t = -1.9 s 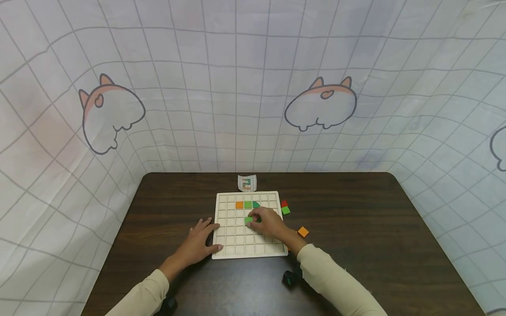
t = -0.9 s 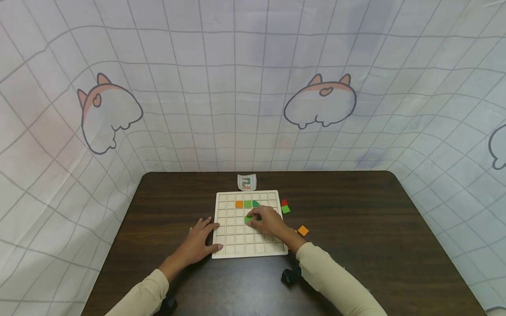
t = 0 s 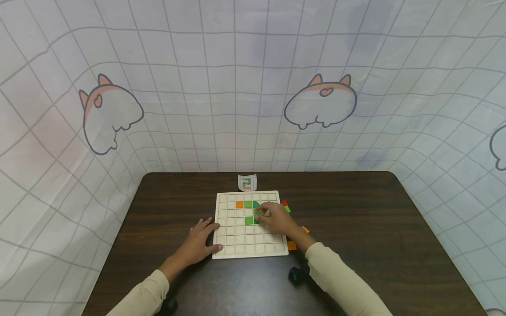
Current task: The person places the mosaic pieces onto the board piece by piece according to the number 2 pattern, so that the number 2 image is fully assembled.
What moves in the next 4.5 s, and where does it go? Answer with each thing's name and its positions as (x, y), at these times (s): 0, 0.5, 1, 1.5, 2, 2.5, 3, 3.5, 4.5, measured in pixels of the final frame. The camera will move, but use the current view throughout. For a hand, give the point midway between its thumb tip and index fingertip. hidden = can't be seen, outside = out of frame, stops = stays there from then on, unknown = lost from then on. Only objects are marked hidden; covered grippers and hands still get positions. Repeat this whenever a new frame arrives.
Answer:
right hand: (255, 212) (275, 202) (283, 199) stops

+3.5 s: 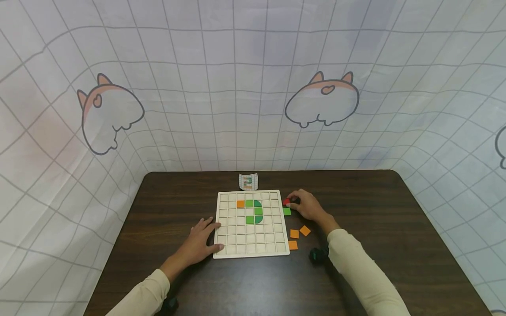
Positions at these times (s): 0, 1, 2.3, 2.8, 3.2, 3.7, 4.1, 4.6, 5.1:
red quarter-circle tile: (287, 201) (287, 200) (271, 208) (257, 213) (251, 216) (244, 217) (241, 219) stops
right hand: (285, 200) (285, 198) (270, 206) (258, 211) (250, 213) (244, 215) (242, 216) stops

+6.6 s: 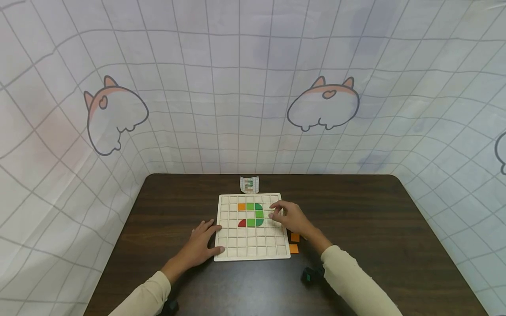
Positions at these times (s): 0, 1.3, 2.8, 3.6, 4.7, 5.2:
light green square tile: hidden (288, 216) (288, 212) (269, 218) (251, 228) (246, 230)
right hand: (269, 210) (285, 212) (283, 210) (266, 217) (248, 226) (242, 229)

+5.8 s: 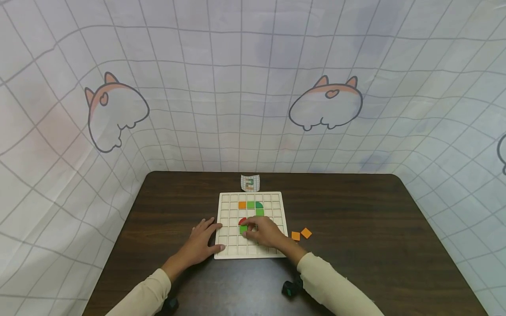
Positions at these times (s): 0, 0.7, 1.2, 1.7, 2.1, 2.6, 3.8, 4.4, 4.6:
right hand: (241, 227) (242, 227) (242, 228) (241, 228) (245, 226) (272, 223) (303, 231) stops

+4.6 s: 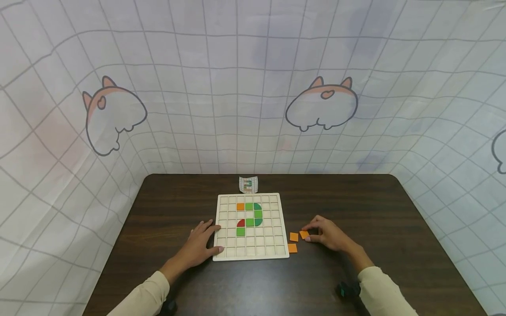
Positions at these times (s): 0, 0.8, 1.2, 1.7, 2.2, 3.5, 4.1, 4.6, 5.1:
orange square tile: (304, 234) (304, 228) (302, 223) (288, 224) (273, 228) (245, 239) (242, 240) stops
right hand: (301, 232) (301, 226) (299, 223) (287, 224) (273, 227) (244, 238) (241, 238) stops

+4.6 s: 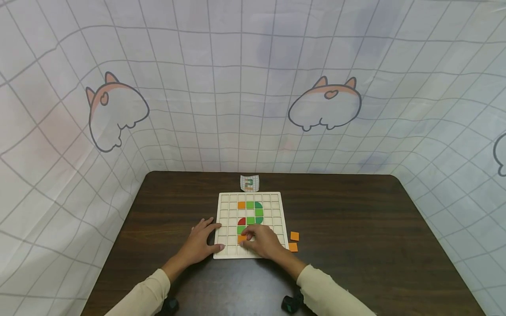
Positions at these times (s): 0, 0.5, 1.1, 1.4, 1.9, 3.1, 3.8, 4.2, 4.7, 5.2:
right hand: (241, 236) (240, 236) (242, 236) (252, 232) (278, 228) (290, 232) (290, 232) (289, 232) (289, 232) (288, 225)

